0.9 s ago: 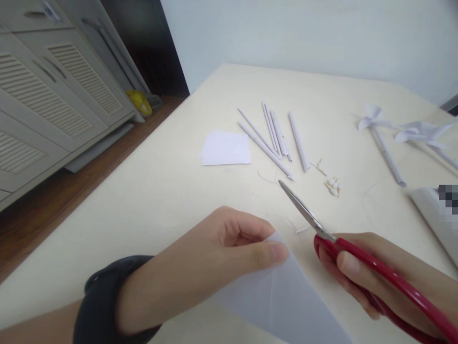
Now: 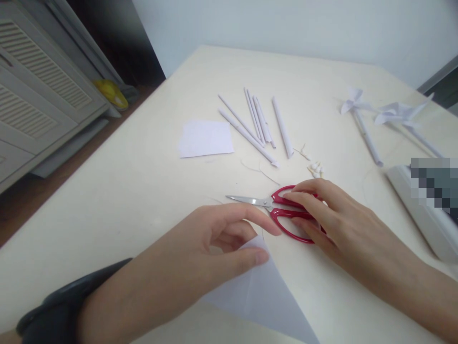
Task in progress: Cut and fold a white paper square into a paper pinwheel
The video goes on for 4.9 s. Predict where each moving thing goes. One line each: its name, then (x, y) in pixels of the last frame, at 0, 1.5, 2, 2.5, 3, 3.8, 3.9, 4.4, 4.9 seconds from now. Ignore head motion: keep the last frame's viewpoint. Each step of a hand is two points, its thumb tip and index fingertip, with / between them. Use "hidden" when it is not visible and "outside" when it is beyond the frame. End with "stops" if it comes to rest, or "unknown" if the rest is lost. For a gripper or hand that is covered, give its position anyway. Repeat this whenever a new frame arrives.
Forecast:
white creased paper square: (254, 291) (276, 298) (270, 295) (267, 281) (269, 284) (275, 273) (275, 267) (279, 240) (276, 245)
red-handled scissors: (278, 205) (294, 205) stops
left hand: (271, 250)/(280, 239) (272, 283)/(295, 256) (266, 270)/(281, 251) (267, 264)/(279, 230) (258, 276)/(277, 235) (270, 289)/(291, 255) (274, 287)/(291, 251) (286, 272)/(290, 217) (281, 260)/(283, 234)
right hand: (303, 216)/(285, 201) (313, 251)/(304, 258) (303, 267)/(298, 260) (299, 250)/(300, 262) (296, 255)/(286, 256) (302, 244)/(290, 248) (304, 236)/(293, 241) (290, 235)/(282, 219) (299, 247)/(284, 233)

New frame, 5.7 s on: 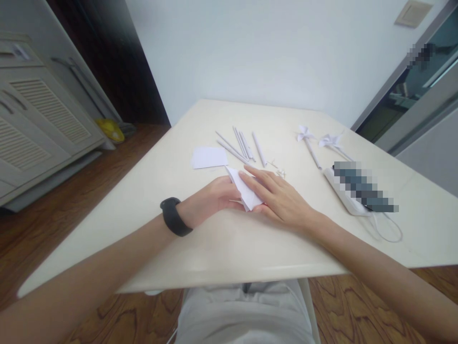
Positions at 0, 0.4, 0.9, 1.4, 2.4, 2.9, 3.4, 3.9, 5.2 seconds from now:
white creased paper square: (247, 191) (248, 190) (253, 194) (255, 191) (257, 190) (258, 187) (257, 189) (264, 200) (260, 188)
left hand: (251, 194)/(264, 186) (253, 199)/(260, 193) (258, 201)/(262, 207) (257, 204)/(257, 211) (259, 214)/(262, 216) (261, 210)/(262, 217) (257, 205)/(258, 218) (256, 214)/(255, 230) (249, 200)/(249, 214)
right hand: (253, 215)/(242, 175) (253, 204)/(247, 173) (254, 201)/(261, 201) (256, 196)/(263, 201) (258, 194)/(267, 201) (260, 191)/(271, 199) (264, 185)/(266, 190) (260, 192)/(270, 194) (265, 188)/(270, 200)

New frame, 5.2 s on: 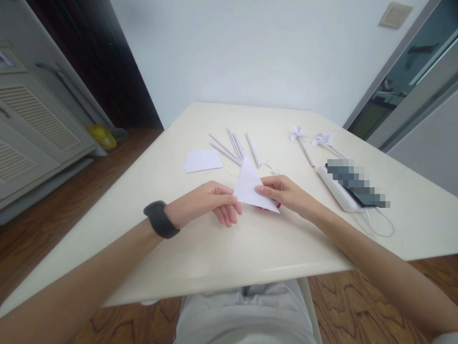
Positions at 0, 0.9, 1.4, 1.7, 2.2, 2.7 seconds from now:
white creased paper square: (253, 188) (242, 185) (234, 178) (237, 181) (237, 178) (241, 182)
left hand: (242, 201)/(243, 216) (237, 187)/(244, 190) (233, 180)/(231, 182) (232, 181)/(228, 169) (230, 172)/(239, 176) (237, 191)/(244, 175)
right hand: (257, 188)/(263, 200) (258, 190)/(262, 203) (260, 191)/(254, 193) (255, 199)/(248, 180) (258, 188)/(251, 181) (259, 190)/(249, 183)

